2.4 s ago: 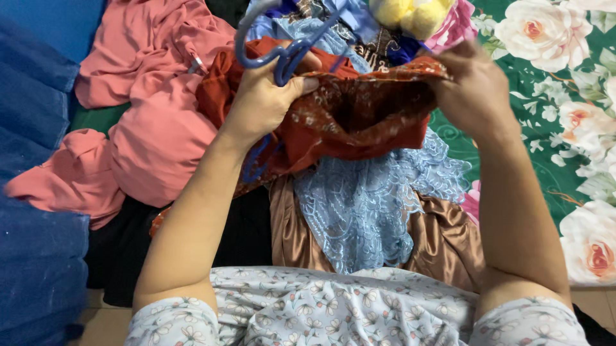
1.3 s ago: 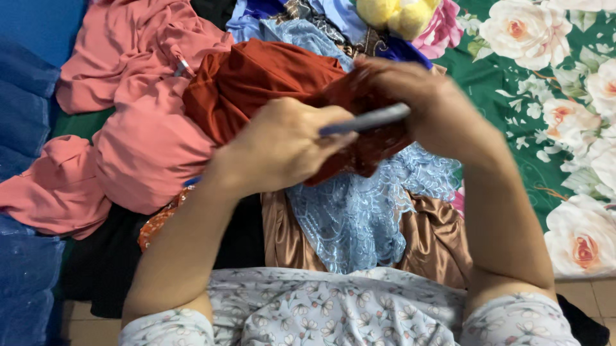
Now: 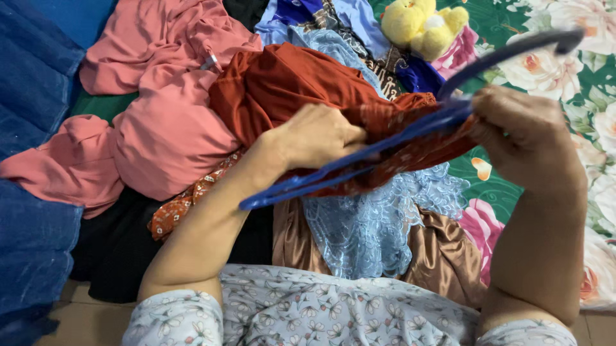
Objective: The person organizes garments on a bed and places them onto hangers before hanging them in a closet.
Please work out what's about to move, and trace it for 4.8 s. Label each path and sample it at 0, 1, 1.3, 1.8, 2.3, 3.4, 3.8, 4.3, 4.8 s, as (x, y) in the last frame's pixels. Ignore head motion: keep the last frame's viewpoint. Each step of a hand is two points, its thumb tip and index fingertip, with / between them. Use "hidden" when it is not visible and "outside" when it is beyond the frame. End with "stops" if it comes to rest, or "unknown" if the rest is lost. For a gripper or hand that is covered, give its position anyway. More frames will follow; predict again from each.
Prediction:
rust-red dress with floral collar: (332, 115) (374, 113) (386, 114) (385, 115) (390, 120) (372, 130) (355, 140) (355, 144) (350, 146)
blue plastic hanger: (438, 117) (491, 41) (508, 34) (516, 56) (518, 55) (420, 75) (344, 97) (348, 90) (372, 85)
left hand: (362, 146)/(356, 140) (311, 85)/(328, 71) (288, 55)/(328, 53) (316, 56)/(344, 46) (333, 85)/(362, 63) (337, 84)/(341, 71) (342, 45)/(338, 37) (346, 38)/(349, 29) (349, 66)/(345, 43)
right hand: (470, 116)/(471, 111) (498, 78)/(501, 80) (502, 72)/(500, 68) (496, 75)/(496, 70) (496, 76)/(496, 72) (441, 95)/(443, 89) (423, 103)/(421, 95) (436, 119)/(433, 104) (422, 116)/(436, 109)

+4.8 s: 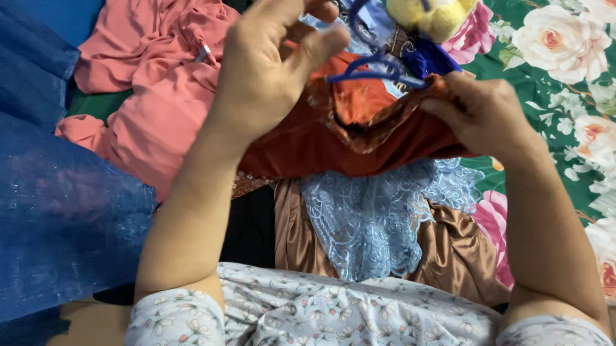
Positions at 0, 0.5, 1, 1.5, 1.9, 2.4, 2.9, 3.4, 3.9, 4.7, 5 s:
rust-red dress with floral collar: (351, 139) (353, 126) (344, 129) (331, 134) (328, 128) (334, 126) (338, 130) (337, 131) (337, 132) (327, 149) (321, 155)
blue plastic hanger: (373, 72) (421, 50) (369, 66) (349, 84) (353, 80) (353, 80) (353, 80) (352, 84) (352, 83) (346, 83) (341, 87)
left hand: (343, 54)/(337, 27) (313, 85)/(309, 63) (295, 88)/(286, 86) (295, 100)/(287, 106) (282, 81)/(275, 83) (311, 136)/(318, 105) (301, 102)/(292, 71) (289, 100)/(287, 89) (287, 100)/(285, 90) (243, 94)/(232, 100) (229, 97)/(218, 104)
right hand: (428, 105)/(443, 96) (463, 89)/(471, 91) (434, 111)/(433, 108) (367, 119)/(368, 89) (360, 123)/(358, 91) (360, 125)/(358, 96) (392, 100)/(394, 99) (393, 100)/(392, 106) (396, 89)/(386, 86) (401, 107)/(394, 119) (400, 113)/(391, 126)

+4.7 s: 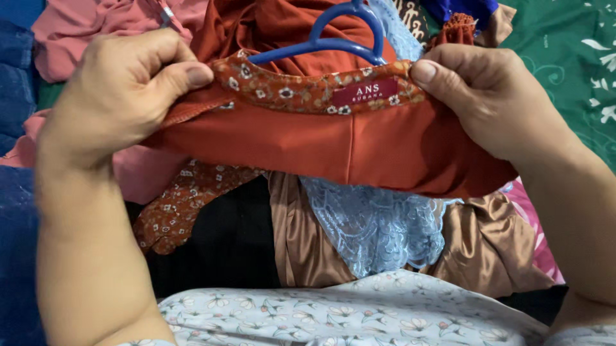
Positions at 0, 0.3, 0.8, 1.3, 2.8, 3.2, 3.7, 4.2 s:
rust-red dress with floral collar: (322, 135) (314, 145) (313, 149) (305, 121) (321, 114) (331, 111) (348, 123) (318, 135)
blue plastic hanger: (342, 40) (333, 47) (333, 50) (303, 23) (402, 16) (394, 23) (318, 49) (342, 26)
left hand: (203, 71)/(191, 80) (181, 79)/(171, 89) (177, 80)/(170, 92) (184, 51)/(168, 61) (215, 65)/(218, 45) (248, 56)/(243, 45) (287, 80)/(271, 31) (268, 73)/(237, 79)
right hand: (420, 68)/(411, 85) (419, 78)/(406, 96) (423, 81)/(406, 98) (402, 84)/(399, 80) (435, 46)/(435, 39) (428, 62)/(426, 52) (443, 80)/(436, 68) (452, 94)/(436, 35)

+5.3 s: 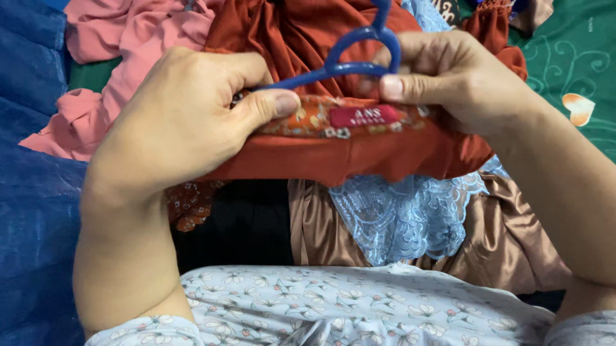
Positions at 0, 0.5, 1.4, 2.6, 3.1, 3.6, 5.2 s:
rust-red dress with floral collar: (337, 144) (339, 123) (347, 131) hidden hidden hidden hidden
blue plastic hanger: (358, 65) (339, 37) (351, 57) hidden hidden hidden hidden
left hand: (288, 99)/(265, 109) (302, 57)/(287, 71) (323, 69)/(308, 79) unknown
right hand: (388, 83)/(367, 73) (402, 76)/(412, 69) (407, 85)/(421, 77) unknown

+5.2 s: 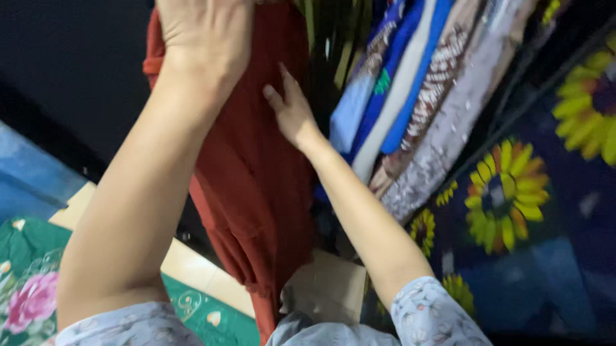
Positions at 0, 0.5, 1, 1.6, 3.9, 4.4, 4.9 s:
rust-red dress with floral collar: (255, 163) (277, 124) (303, 91) (310, 89) (248, 23) stops
yellow wire hanger: hidden outside outside outside (286, 3) (207, 132) (198, 290)
right hand: (269, 86)/(283, 62) (262, 44)/(279, 16) outside outside outside (194, 143)/(192, 137) (195, 288)/(188, 285)

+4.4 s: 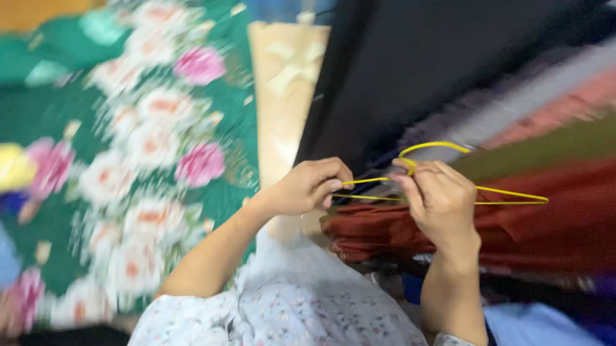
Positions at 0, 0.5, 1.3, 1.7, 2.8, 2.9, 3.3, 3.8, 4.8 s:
yellow wire hanger: (419, 185) (252, 248) outside outside outside outside outside outside outside
left hand: (341, 187)/(348, 186) (256, 247)/(255, 243) outside outside outside outside outside outside outside
right hand: (397, 177)/(403, 171) (252, 249)/(251, 242) outside outside outside outside (6, 288)/(3, 278) outside outside

